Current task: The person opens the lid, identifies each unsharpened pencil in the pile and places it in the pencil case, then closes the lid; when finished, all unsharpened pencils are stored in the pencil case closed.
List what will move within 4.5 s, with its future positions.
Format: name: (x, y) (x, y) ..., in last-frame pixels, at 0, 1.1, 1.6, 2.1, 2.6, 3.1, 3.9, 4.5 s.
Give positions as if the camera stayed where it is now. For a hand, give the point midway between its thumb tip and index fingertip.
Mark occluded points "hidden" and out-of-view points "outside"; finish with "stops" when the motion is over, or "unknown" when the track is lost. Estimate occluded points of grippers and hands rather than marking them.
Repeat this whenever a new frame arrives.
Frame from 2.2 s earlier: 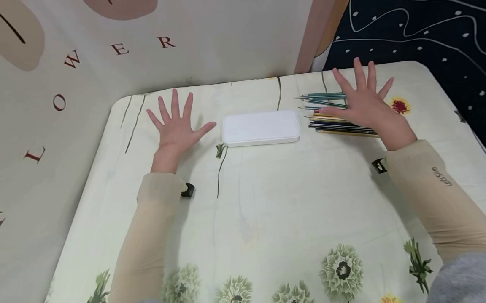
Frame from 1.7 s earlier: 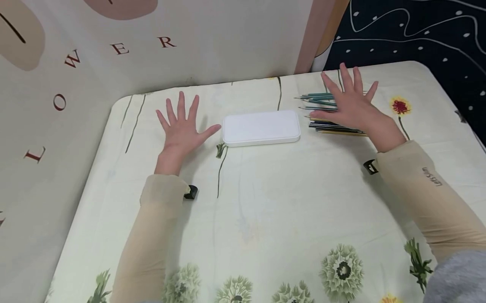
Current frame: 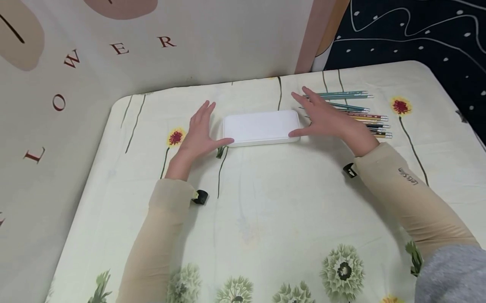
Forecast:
left hand: (217, 120) (222, 125) (223, 127) stops
right hand: (284, 113) (281, 123) unknown

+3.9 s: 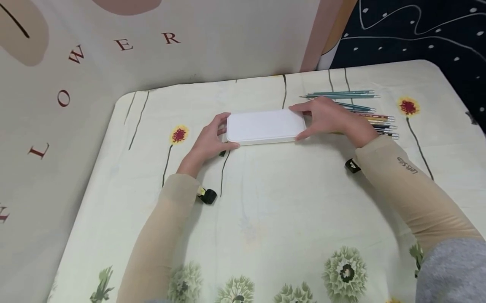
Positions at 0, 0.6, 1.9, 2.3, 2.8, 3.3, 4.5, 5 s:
white plastic pencil case with hinged lid: (267, 126) (266, 124) (265, 112) stops
right hand: (287, 123) (287, 119) (288, 78) (290, 74) (290, 73) (302, 73) (351, 83) (367, 87)

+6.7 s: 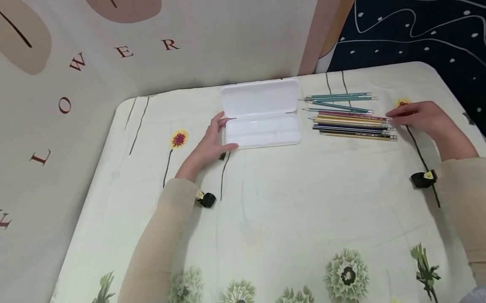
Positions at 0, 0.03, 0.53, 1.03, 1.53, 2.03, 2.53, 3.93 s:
red unsharpened pencil: (354, 116) (354, 116) (354, 116) (355, 115) (356, 115) (354, 114) (358, 109) (353, 106)

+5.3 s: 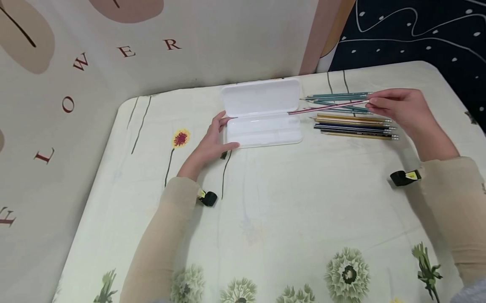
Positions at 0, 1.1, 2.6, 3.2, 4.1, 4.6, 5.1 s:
red unsharpened pencil: (330, 107) (306, 109) (277, 118) (271, 121) hidden hidden hidden
right hand: (364, 96) (334, 94) (302, 103) (294, 107) (293, 113) (299, 110) (308, 110)

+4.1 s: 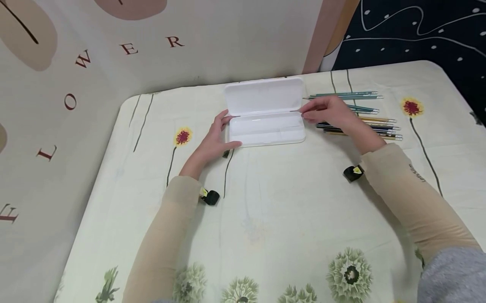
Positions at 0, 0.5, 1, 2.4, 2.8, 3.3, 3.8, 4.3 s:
right hand: (296, 112) (302, 109) (311, 109) (354, 102) (372, 103) (384, 107) (387, 110) (385, 114)

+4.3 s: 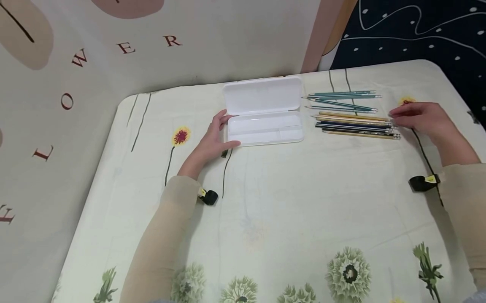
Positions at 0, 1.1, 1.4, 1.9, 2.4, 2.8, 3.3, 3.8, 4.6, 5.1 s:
yellow unsharpened pencil: (355, 115) (355, 115) (355, 115) (355, 115) (357, 111) (359, 105) (353, 103) (343, 103) (327, 105) (312, 108)
right hand: (384, 114) (387, 117) (388, 116) (391, 112) (393, 104) (396, 97) (390, 94) (380, 92) (359, 92) (341, 93)

